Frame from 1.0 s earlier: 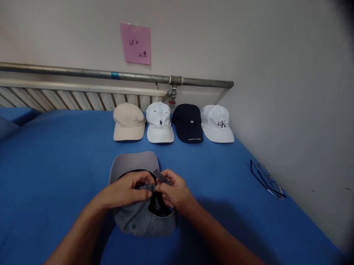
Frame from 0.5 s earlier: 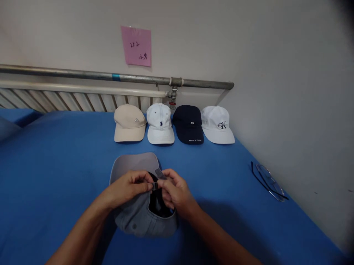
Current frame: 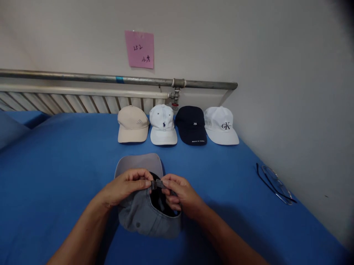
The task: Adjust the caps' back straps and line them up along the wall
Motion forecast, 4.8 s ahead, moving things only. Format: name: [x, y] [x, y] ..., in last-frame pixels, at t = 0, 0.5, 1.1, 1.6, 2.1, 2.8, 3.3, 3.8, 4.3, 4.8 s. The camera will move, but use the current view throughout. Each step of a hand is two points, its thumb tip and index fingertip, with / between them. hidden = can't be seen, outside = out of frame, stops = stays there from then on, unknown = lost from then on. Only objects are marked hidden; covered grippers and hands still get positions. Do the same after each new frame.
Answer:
left hand: [153, 182]/[152, 186] [154, 185]/[153, 189] [154, 185]/[153, 188] [155, 186]/[153, 189] [155, 189]/[152, 191] [157, 186]/[150, 186] [156, 190]/[149, 196] [147, 192]/[142, 197] [142, 196]/[138, 200] [140, 197]/[136, 200]
right hand: [162, 181]/[163, 184] [158, 185]/[160, 188] [161, 190]/[160, 188] [163, 194]/[161, 183] [161, 192]/[162, 186] [156, 201]/[155, 186] [154, 201]/[152, 191] [155, 203]/[153, 194] stops

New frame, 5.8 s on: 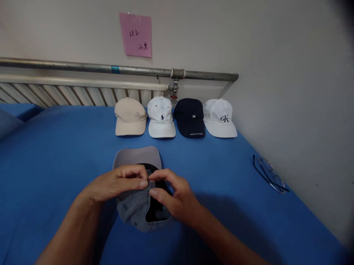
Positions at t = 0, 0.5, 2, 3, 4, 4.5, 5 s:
left hand: [147, 181]/[141, 187] [150, 191]/[154, 189] [153, 195]/[154, 192] [153, 196]/[150, 194] [148, 185]/[148, 184] [153, 184]/[150, 186] [143, 183]/[142, 185]
right hand: [153, 191]/[150, 180] [159, 180]/[160, 177] [159, 191]/[159, 190] [154, 191]/[160, 187] [152, 193]/[154, 185] [151, 193]/[151, 185] [155, 193]/[154, 187]

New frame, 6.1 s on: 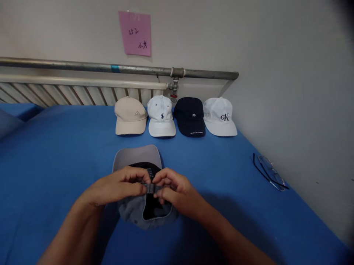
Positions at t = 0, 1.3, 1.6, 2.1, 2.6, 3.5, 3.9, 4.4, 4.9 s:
left hand: [148, 190]/[147, 192] [154, 184]/[151, 186] [152, 184]/[150, 185] [148, 183]/[151, 183] [150, 184]/[144, 183] [143, 185]/[144, 188] [141, 179]/[141, 181] [151, 187]/[142, 195] [154, 197]/[148, 205]
right hand: [160, 194]/[154, 184] [160, 191]/[153, 181] [158, 194]/[151, 185] [158, 190]/[155, 184] [165, 188]/[159, 184] [158, 187]/[155, 179] [159, 183]/[154, 179] [159, 193]/[153, 182] [164, 192]/[155, 187]

